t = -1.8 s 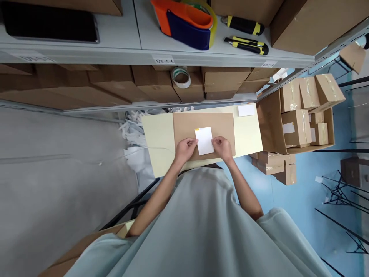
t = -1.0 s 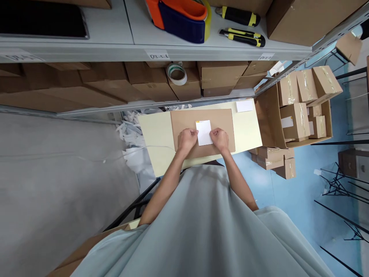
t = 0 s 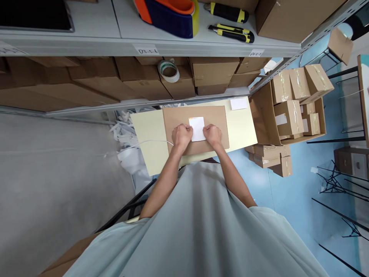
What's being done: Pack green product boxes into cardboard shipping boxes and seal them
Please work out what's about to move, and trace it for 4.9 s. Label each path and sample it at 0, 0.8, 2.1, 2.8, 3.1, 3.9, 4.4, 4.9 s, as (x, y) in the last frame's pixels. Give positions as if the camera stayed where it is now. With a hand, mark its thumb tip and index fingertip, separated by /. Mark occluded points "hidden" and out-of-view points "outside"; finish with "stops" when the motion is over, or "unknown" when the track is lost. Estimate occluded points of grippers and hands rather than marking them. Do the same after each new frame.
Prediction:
left hand: (190, 128)/(191, 129) (190, 129)/(190, 128) (197, 140)/(195, 127) (209, 137)/(214, 130) (227, 152)/(226, 137) (225, 155)/(227, 144) (213, 147)/(206, 150) (227, 168)/(233, 153)
right hand: (206, 128)/(204, 131) (206, 129)/(206, 132) (205, 137)/(204, 127) (222, 119)/(208, 115) (226, 119)/(203, 113) (225, 118)/(204, 116) (229, 118)/(202, 115) (237, 119)/(219, 113)

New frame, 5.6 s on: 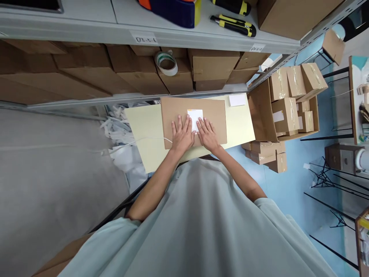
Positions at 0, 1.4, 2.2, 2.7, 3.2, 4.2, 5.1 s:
white shipping label: (195, 120) (196, 126) (193, 122) (182, 124) stops
brown cardboard shipping box: (194, 122) (195, 128) (190, 125) (184, 130) (181, 126) stops
orange and blue tape dispenser: (172, 11) (172, 11) (172, 11) (172, 11) (162, 3) (208, 113) (207, 128)
right hand: (198, 132)/(196, 122) (222, 137)/(225, 134) (218, 137)/(215, 135) (219, 80)/(218, 75) (175, 4)/outside (214, 131)/(207, 126) (200, 149)/(199, 138)

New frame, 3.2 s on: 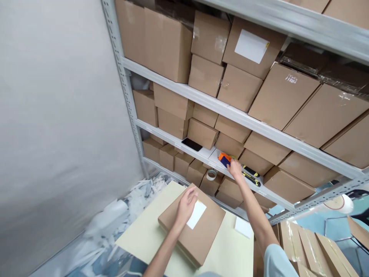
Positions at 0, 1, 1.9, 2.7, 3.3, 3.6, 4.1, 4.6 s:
orange and blue tape dispenser: (226, 160) (218, 218) (208, 233) (208, 248) outside outside outside (233, 276)
left hand: (196, 193)/(196, 188) (212, 227)/(211, 224) (193, 222)/(196, 207) (189, 231)/(194, 232) (180, 254)/(184, 260) (186, 274)/outside (187, 270)/(187, 272) (190, 262)/(192, 259)
right hand: (229, 164)/(229, 161) (214, 224)/(212, 220) (196, 235)/(200, 228) (196, 256)/(198, 252) outside outside outside outside/(231, 274)

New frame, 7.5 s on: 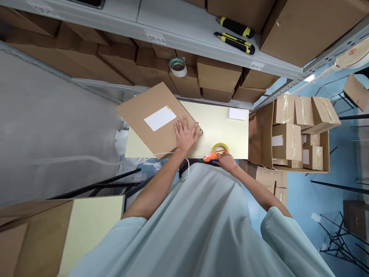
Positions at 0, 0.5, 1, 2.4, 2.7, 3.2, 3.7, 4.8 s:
white shipping label: (160, 119) (168, 124) (168, 131) (174, 130) (176, 132) (175, 138) (181, 141) (168, 143)
brown cardboard shipping box: (159, 119) (166, 125) (166, 132) (172, 131) (175, 132) (172, 136) (177, 139) (166, 142)
orange and blue tape dispenser: (216, 154) (234, 149) (207, 140) (224, 139) (222, 141) (236, 149) (235, 134) (214, 147)
left hand: (201, 131)/(199, 123) (204, 141)/(204, 134) (192, 150)/(194, 141) (187, 151)/(192, 140) (204, 134)/(207, 126) (208, 142)/(209, 140) (210, 154)/(211, 151) (199, 134)/(198, 127)
right hand: (214, 162)/(217, 157) (233, 155)/(236, 152) (210, 145)/(209, 141) (222, 147)/(225, 140) (221, 147)/(223, 140) (237, 156)/(237, 151) (232, 142)/(235, 137) (218, 152)/(215, 148)

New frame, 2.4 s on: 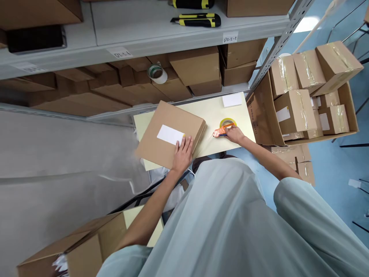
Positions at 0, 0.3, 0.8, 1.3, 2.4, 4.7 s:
white shipping label: (171, 135) (171, 137) (172, 143) (177, 144) (168, 149) (156, 141)
brown cardboard shipping box: (170, 136) (171, 137) (171, 141) (175, 142) (168, 148) (155, 142)
orange and blue tape dispenser: (224, 129) (224, 131) (239, 136) (233, 121) (216, 140) hidden
left hand: (191, 151)/(193, 139) (201, 130)/(202, 121) (208, 136)/(209, 135) (214, 147)/(215, 144) (197, 132)/(195, 124) (196, 138)/(196, 132)
right hand: (225, 137)/(226, 130) (224, 138)/(224, 130) (242, 142)/(242, 137) (233, 129)/(236, 123) (222, 143)/(219, 140) unknown

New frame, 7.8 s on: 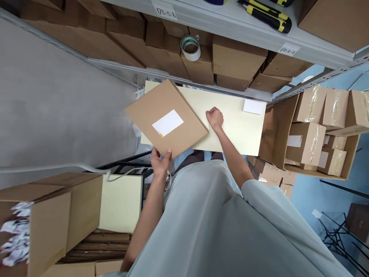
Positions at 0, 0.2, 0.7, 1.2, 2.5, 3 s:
brown cardboard shipping box: (167, 119) (167, 119) (166, 118) (166, 118) (179, 131) (190, 120)
left hand: (171, 148)/(161, 144) (171, 148)/(161, 143) (172, 148)/(161, 143) (171, 146)/(160, 141) (161, 140)/(139, 127) (157, 109)/(165, 109)
right hand: (209, 112)/(208, 113) (207, 112)/(206, 113) (199, 114)/(198, 115) (209, 113)/(205, 117) (212, 132)/(217, 115) (222, 117)/(222, 116)

